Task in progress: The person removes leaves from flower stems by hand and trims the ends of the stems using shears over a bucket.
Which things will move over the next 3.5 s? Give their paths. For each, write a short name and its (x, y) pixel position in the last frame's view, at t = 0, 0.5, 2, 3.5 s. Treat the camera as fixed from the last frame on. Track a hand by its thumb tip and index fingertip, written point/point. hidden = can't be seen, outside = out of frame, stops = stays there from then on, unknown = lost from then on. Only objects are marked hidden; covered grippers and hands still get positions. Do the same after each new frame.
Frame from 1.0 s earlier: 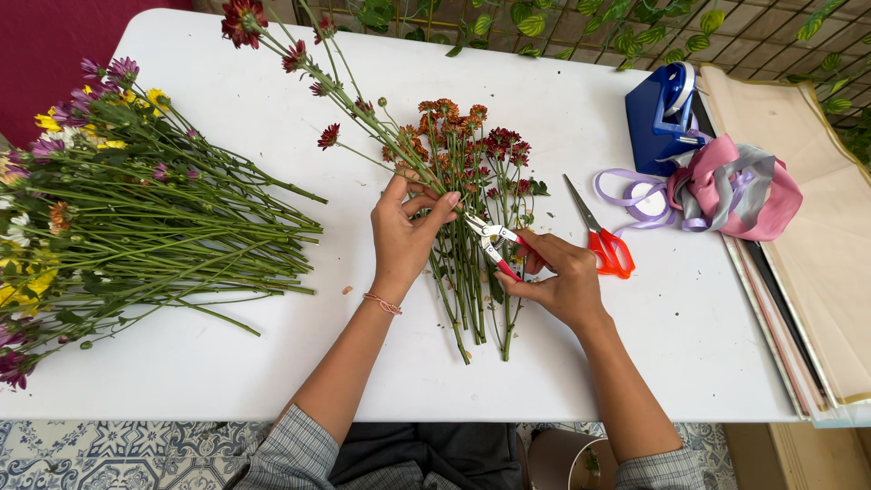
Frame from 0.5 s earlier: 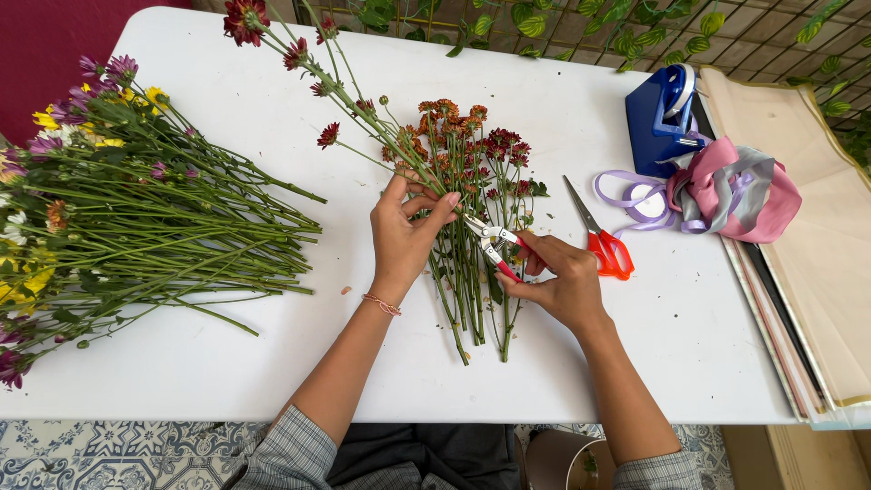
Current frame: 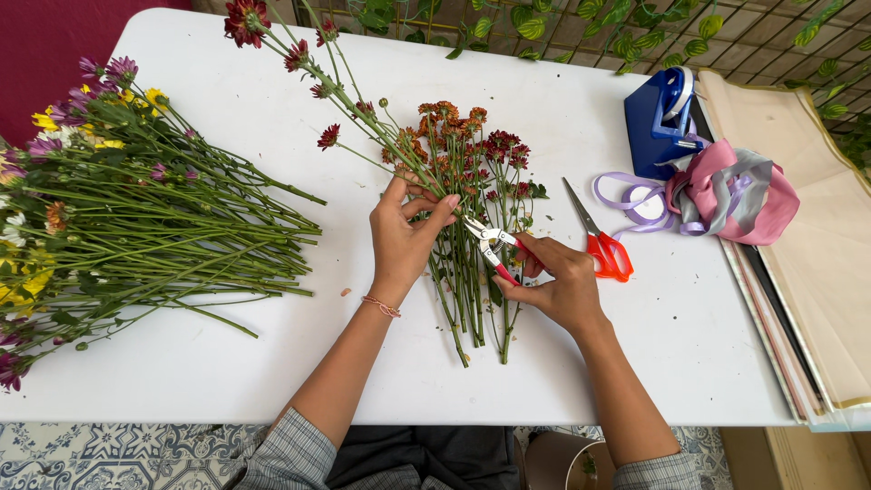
dark red chrysanthemum stem: (357, 113) (359, 112) (361, 115) (506, 154)
red-handled pruning shears: (497, 246) (496, 247) (504, 248) (561, 192)
left hand: (450, 199)/(434, 187) (450, 199)/(434, 187) (450, 200)/(439, 190) (499, 278)/(510, 260)
right hand: (501, 276)/(514, 238) (501, 276)/(513, 238) (505, 276)/(515, 242) (530, 200)/(545, 190)

